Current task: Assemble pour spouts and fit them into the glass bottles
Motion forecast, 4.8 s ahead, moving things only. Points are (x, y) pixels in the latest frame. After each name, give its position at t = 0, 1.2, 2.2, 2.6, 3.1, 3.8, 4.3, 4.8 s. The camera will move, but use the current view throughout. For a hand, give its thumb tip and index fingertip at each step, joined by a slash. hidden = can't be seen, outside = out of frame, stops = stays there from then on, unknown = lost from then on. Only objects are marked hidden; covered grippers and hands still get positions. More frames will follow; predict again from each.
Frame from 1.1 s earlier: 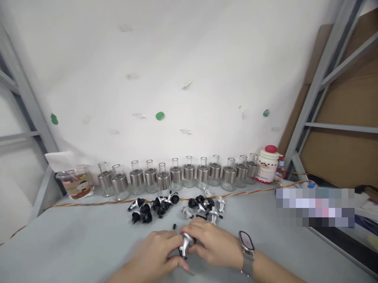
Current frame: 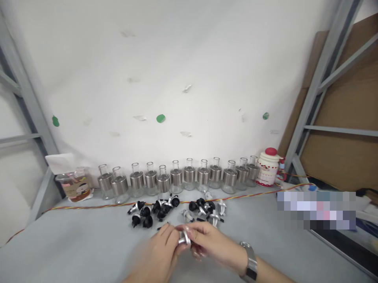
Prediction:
silver pour spout 1: (185, 238) (183, 233) (165, 208) (177, 215) stops
left hand: (182, 243)/(181, 247) (178, 220)/(180, 245) (161, 215)/(159, 212) (169, 219)/(166, 216) (159, 215)/(155, 213) (161, 210)/(158, 214) (156, 212)/(159, 207) (175, 219)/(178, 211)
right hand: (185, 226)/(180, 241) (190, 239)/(186, 243) (194, 216)/(192, 215) (190, 217)/(192, 219) (198, 204)/(196, 202) (201, 206)/(195, 202) (198, 212)/(191, 209) (190, 224)/(185, 203)

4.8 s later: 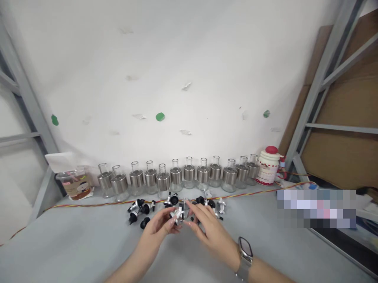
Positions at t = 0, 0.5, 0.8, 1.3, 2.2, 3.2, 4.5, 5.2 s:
silver pour spout 2: (178, 215) (180, 235) (181, 237) (183, 235) (186, 229) (187, 233) (184, 223) (178, 223)
left hand: (174, 218)/(177, 210) (186, 251)/(184, 227) (187, 255)/(185, 235) (176, 243)/(188, 232) (183, 240)/(187, 223) (185, 242)/(188, 230) (175, 238)/(183, 224) (174, 214)/(177, 222)
right hand: (189, 222)/(185, 202) (194, 215)/(197, 225) (192, 220)/(197, 229) (187, 222)/(191, 231) (189, 215)/(194, 227) (191, 216)/(195, 227) (187, 215)/(192, 227) (197, 208)/(191, 202)

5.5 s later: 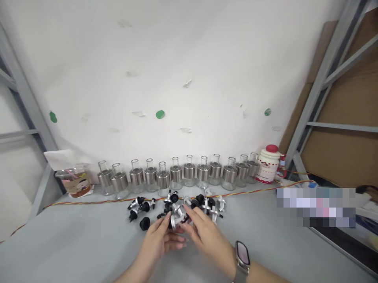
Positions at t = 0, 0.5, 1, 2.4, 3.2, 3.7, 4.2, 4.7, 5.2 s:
silver pour spout 2: (176, 221) (179, 237) (182, 247) (182, 232) (180, 232) (180, 230) (178, 234) (193, 217) hidden
silver pour spout 3: (133, 214) (133, 214) (133, 214) (133, 214) (133, 214) (133, 214) (133, 214) (145, 215) (159, 217)
left hand: (174, 212)/(176, 219) (176, 220)/(184, 241) (183, 231)/(187, 239) (182, 233)/(180, 238) unknown
right hand: (186, 223)/(183, 206) (184, 231)/(179, 212) (187, 239)/(178, 227) (185, 216)/(190, 243) (187, 234)/(187, 244) (187, 217)/(192, 237) (184, 237)/(189, 245) (195, 212)/(189, 210) (197, 214)/(191, 198)

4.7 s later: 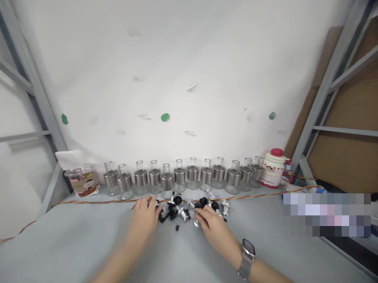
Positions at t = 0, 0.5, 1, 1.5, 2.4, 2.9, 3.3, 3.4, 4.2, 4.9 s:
silver pour spout 3: (150, 216) (164, 218) (179, 221) (184, 230) (183, 232) (183, 240) (181, 225) (181, 225) (185, 233) (185, 230)
left hand: (158, 205)/(157, 197) (144, 209)/(141, 207) (178, 227)/(181, 210) (183, 236)/(188, 225) (191, 241)/(186, 230) (187, 245)/(189, 230) (185, 231)/(183, 216) (184, 229)/(181, 213) (179, 230)/(179, 234) (181, 225)/(185, 236)
right hand: (198, 215)/(192, 213) (201, 217)/(195, 200) (195, 225)/(189, 215) (192, 224)/(194, 234) (186, 236)/(187, 229) (190, 230)/(190, 235) (199, 208)/(194, 213) (200, 204)/(193, 206) (186, 222)/(186, 234) (192, 225)/(189, 234)

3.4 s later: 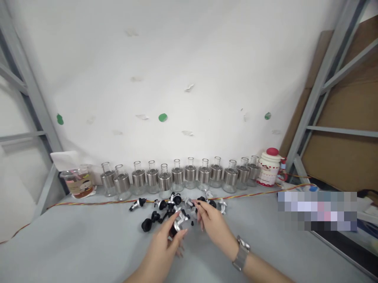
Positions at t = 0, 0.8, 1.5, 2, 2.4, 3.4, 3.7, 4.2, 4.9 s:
silver pour spout 3: (179, 224) (183, 232) (183, 229) (179, 231) (180, 225) hidden hidden hidden hidden
silver pour spout 4: (138, 204) (138, 204) (138, 204) (138, 204) (138, 204) (141, 194) (142, 192) (178, 224) (183, 231)
left hand: (182, 228)/(179, 213) (177, 229)/(177, 233) (179, 225)/(183, 235) (171, 228)/(174, 235) (166, 216)/(172, 221) unknown
right hand: (198, 204)/(191, 205) (184, 221)/(184, 233) (189, 224)/(187, 233) (185, 227)/(188, 239) (191, 226)/(191, 235) (205, 204)/(200, 195) (203, 206)/(197, 198) (192, 230)/(180, 215) (185, 248)/(178, 217)

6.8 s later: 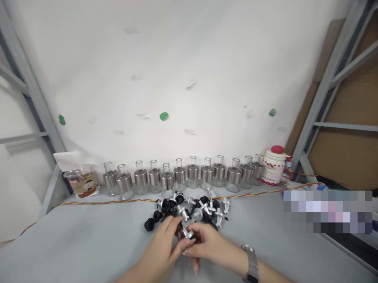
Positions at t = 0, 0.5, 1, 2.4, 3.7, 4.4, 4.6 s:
silver pour spout 4: (188, 233) (188, 246) (190, 233) (187, 226) (145, 205) (145, 201) (145, 201)
black ribbed stopper: (149, 225) (149, 225) (149, 225) (149, 225) (149, 225) (160, 214) (160, 214)
left hand: (189, 238)/(188, 221) (180, 231)/(181, 241) (170, 212)/(170, 210) (183, 222)/(180, 240) (148, 201)/(142, 209) (161, 211)/(167, 205) (163, 212)/(169, 205)
right hand: (184, 255)/(185, 243) (185, 263)/(187, 262) (190, 247)/(187, 225) (188, 217)/(192, 234) (192, 233)/(200, 235) (192, 220)/(198, 228) (193, 220)/(199, 228)

